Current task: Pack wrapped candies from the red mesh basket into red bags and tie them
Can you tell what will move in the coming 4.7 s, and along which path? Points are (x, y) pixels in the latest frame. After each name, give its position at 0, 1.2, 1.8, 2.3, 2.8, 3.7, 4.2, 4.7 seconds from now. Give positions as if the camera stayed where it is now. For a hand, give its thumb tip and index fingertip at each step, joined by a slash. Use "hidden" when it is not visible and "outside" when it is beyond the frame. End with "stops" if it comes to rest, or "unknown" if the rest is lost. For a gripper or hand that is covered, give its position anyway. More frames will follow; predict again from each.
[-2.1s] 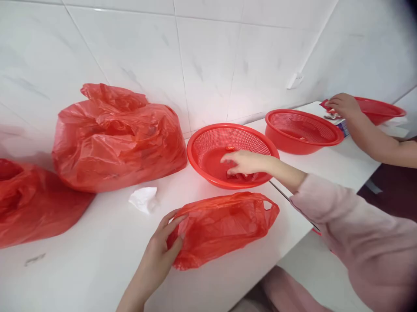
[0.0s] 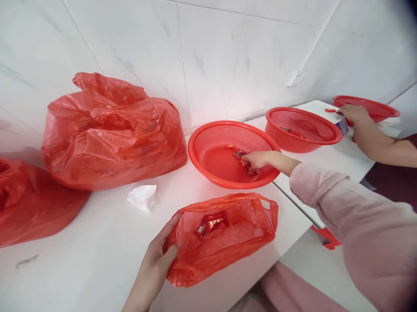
dark wrapped candy: (248, 164) (212, 232) stops
red wrapped candy: hidden hidden (235, 172) (223, 231) (230, 242) stops
dark wrapped candy: (238, 154) (238, 154) (238, 154) (238, 154) (234, 176) (222, 233) stops
dark wrapped candy: (250, 159) (250, 159) (250, 159) (250, 159) (250, 159) (250, 159) (245, 163) (211, 220)
right hand: (250, 173)/(246, 168) (235, 163)/(229, 161) (240, 180)/(236, 176) (226, 216)/(221, 210) unknown

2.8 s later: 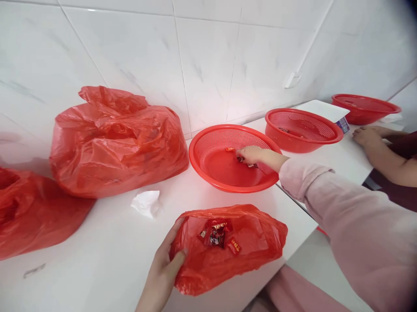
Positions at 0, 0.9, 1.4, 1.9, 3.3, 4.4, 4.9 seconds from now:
red plastic bag: (228, 248) (230, 246) (231, 246) (232, 248) (230, 244) (221, 239) (221, 239)
red mesh basket: (235, 158) (235, 158) (235, 158) (235, 158) (235, 158) (235, 158) (271, 141)
red mesh basket: (303, 130) (303, 130) (303, 130) (303, 130) (303, 130) (308, 130) (292, 139)
dark wrapped candy: (235, 180) (226, 237) (226, 237) (226, 237) hidden hidden hidden
dark wrapped candy: (249, 164) (249, 164) (246, 166) (214, 225) (220, 227) stops
left hand: (186, 242)/(182, 217) (187, 245)/(182, 217) (186, 244)/(183, 217) (186, 245)/(183, 217) (186, 248)/(182, 216) (184, 204)/(173, 183) (237, 141)/(235, 141)

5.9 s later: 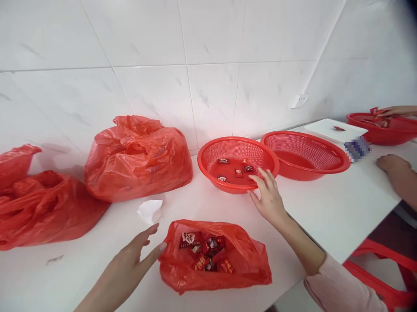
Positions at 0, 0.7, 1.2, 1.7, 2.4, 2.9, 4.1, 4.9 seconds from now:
red plastic bag: (214, 257) (198, 256) (176, 225) (165, 245) (164, 251) (149, 255) (189, 233) (192, 245)
right hand: (254, 191)/(250, 180) (273, 217)/(265, 213) (244, 158)/(232, 148) (231, 157)/(229, 154) (129, 213)/(113, 181) (150, 250)/(160, 244) (208, 196)/(212, 206) (203, 204)/(206, 211)

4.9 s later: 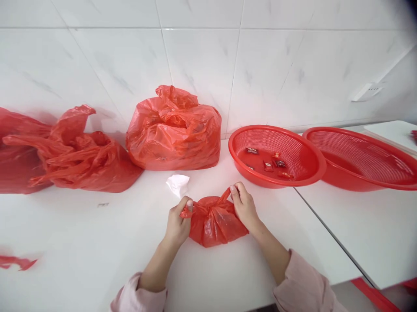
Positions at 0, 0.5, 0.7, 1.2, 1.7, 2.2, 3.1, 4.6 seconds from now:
red plastic bag: (215, 222) (216, 232) (215, 232) (215, 233) (219, 221) (228, 251) (216, 246) hidden
left hand: (190, 202)/(189, 215) (208, 208)/(208, 218) (209, 209)/(210, 218) (205, 210)/(207, 217) (184, 208)/(196, 214) (219, 216)/(213, 236) (205, 221)/(210, 216) unknown
right hand: (232, 188)/(234, 195) (219, 205)/(221, 212) (218, 205)/(219, 212) (220, 203)/(221, 210) (245, 191)/(250, 202) (218, 209)/(211, 195) (217, 221)/(213, 210) (214, 244)/(212, 248)

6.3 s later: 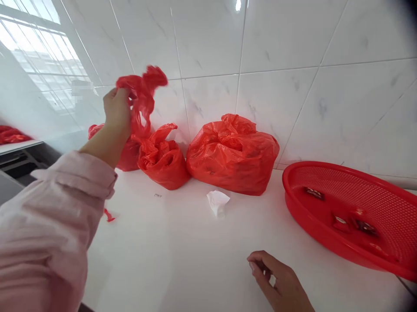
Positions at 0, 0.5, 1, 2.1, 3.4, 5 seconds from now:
red plastic bag: (192, 175) (277, 236) (316, 264) (312, 280) (273, 276) hidden
bunch of red wrapped candies: (326, 218) (326, 218) (326, 218) (326, 218) (326, 218) (309, 211)
right hand: (254, 263)/(251, 267) (292, 245)/(285, 234) (356, 271)/(342, 260) (334, 296)/(322, 285) outside/(299, 285) (316, 221)/(304, 210)

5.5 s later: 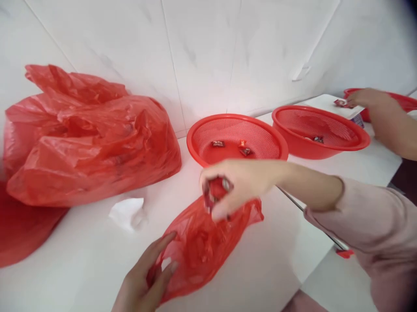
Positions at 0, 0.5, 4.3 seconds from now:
red plastic bag: (202, 243) (191, 267) (193, 266)
bunch of red wrapped candies: (216, 190) (193, 255) (193, 255)
bunch of dark and red wrapped candies: (246, 152) (246, 152) (211, 231)
left hand: (177, 258)/(174, 236) (152, 282)/(162, 239) (140, 272)/(138, 231)
right hand: (214, 217)/(207, 201) (237, 234)/(216, 224) (211, 198)/(204, 201)

